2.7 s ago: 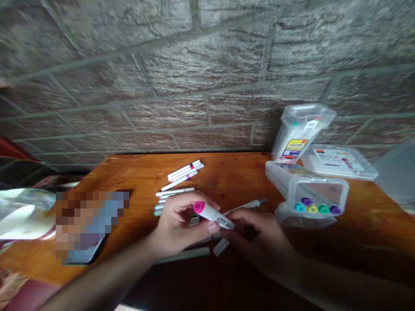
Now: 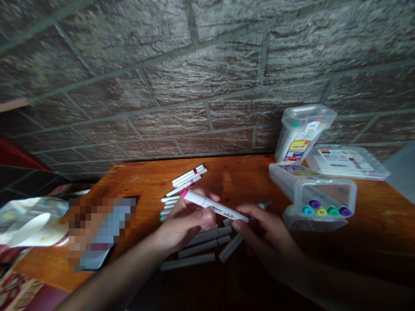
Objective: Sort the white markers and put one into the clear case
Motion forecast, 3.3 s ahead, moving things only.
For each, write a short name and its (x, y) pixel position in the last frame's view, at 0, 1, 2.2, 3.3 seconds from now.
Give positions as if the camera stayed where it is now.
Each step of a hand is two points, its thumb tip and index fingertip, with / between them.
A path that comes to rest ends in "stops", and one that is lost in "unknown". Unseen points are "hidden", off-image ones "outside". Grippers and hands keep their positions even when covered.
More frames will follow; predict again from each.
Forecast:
white marker with pink ends: (215, 206) (219, 202) (214, 221) (225, 223)
left hand: (212, 213)/(215, 202) (207, 193)/(214, 187) (212, 197)/(227, 190) (216, 226)/(215, 214)
right hand: (233, 222)/(229, 220) (236, 228)/(233, 216) (245, 229)/(237, 209) (244, 235)/(234, 230)

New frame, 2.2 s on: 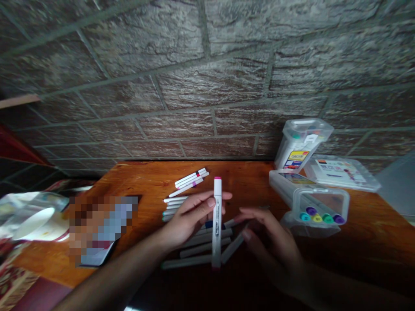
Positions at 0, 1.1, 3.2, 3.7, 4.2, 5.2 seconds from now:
white marker with pink ends: (217, 223) (227, 225) hidden (404, 254) (367, 235) (337, 217)
left hand: (216, 200)/(229, 194) (219, 227)/(218, 216) (219, 210)/(221, 209) (222, 209)/(223, 210) (221, 212)/(223, 212) (267, 202)/(265, 181)
right hand: (246, 232)/(239, 212) (245, 237)/(237, 232) unknown

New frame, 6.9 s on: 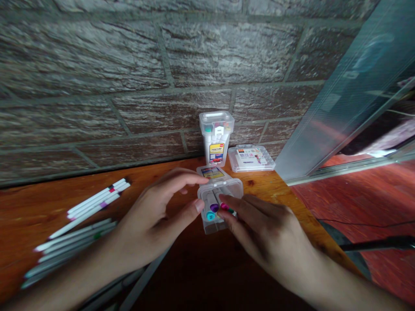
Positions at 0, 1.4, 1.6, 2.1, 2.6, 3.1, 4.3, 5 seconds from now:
white marker with teal-green ends: (88, 297) (88, 297) (88, 297) (88, 297) (88, 297) (88, 297) (105, 280) (78, 271)
left hand: (203, 201)/(211, 183) (145, 213)/(154, 202) (132, 210)/(139, 213) (140, 226)/(143, 232) (141, 241)/(144, 246) (137, 261)/(129, 267) (139, 262)/(135, 263) (86, 223)/(88, 231)
right hand: (227, 214)/(218, 202) outside outside/(152, 308) outside outside outside outside outside

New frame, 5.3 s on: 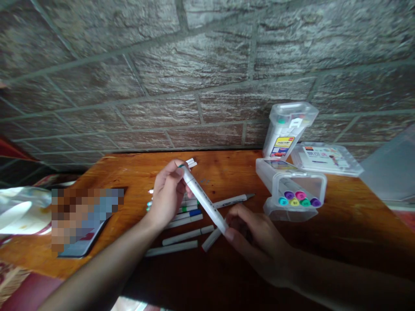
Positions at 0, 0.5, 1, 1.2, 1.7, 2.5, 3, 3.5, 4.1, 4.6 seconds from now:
white marker with teal-green ends: (204, 200) (216, 204) (213, 202) (215, 204) (258, 235) (226, 194) (222, 198) (224, 200) (203, 171) (187, 155)
left hand: (186, 167)/(188, 174) (191, 176)/(193, 178) (195, 179)/(196, 179) (206, 188)/(207, 178) (225, 238)/(233, 214) (200, 181)/(207, 181) (201, 185)/(209, 186) (200, 186)/(208, 187) (175, 163)/(183, 163) (157, 153)/(166, 151)
right hand: (225, 231)/(231, 236) (227, 228)/(235, 241) (235, 224)/(236, 244) (228, 230)/(233, 246) (223, 241)/(221, 238) (240, 217)/(237, 215) (238, 206)/(231, 202) (238, 208)/(231, 203) (232, 215)/(226, 209) (223, 230)/(224, 248)

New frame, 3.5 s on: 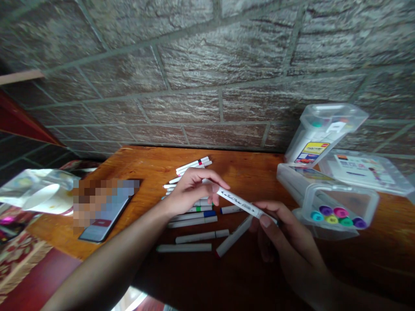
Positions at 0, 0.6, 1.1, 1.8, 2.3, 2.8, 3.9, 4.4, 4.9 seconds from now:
white marker with teal-green ends: (245, 206) (225, 172) (207, 154) (204, 151) (202, 153) (202, 154) (202, 153) (206, 154) (207, 150)
left hand: (220, 188)/(229, 189) (197, 162)/(205, 162) (179, 150)/(187, 148) (174, 148)/(183, 145) (177, 150)/(185, 147) stops
right hand: (261, 216)/(251, 209) (253, 223)/(245, 215) (243, 238)/(242, 257) (239, 244)/(235, 260) (240, 245)/(236, 262) (244, 250)/(239, 264) (243, 250)/(241, 265) (241, 248)/(230, 260) (239, 247)/(239, 263)

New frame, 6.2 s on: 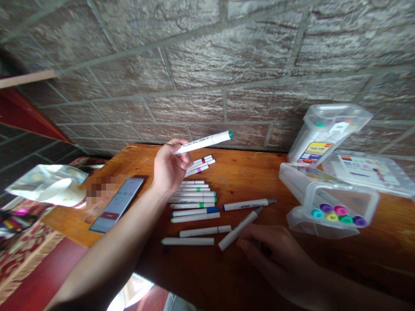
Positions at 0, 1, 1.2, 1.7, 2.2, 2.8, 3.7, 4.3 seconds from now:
white marker with teal-green ends: (203, 143) (243, 184) (239, 194) (245, 204) stops
left hand: (180, 147)/(186, 144) (213, 171)/(221, 173) (212, 175)/(219, 178) (219, 188)/(227, 190) (229, 198)/(234, 197) stops
right hand: (240, 241)/(235, 255) (255, 228)/(247, 215) (266, 219)/(255, 204) (263, 211)/(252, 205) (260, 213)/(253, 208) (260, 215)/(252, 210) stops

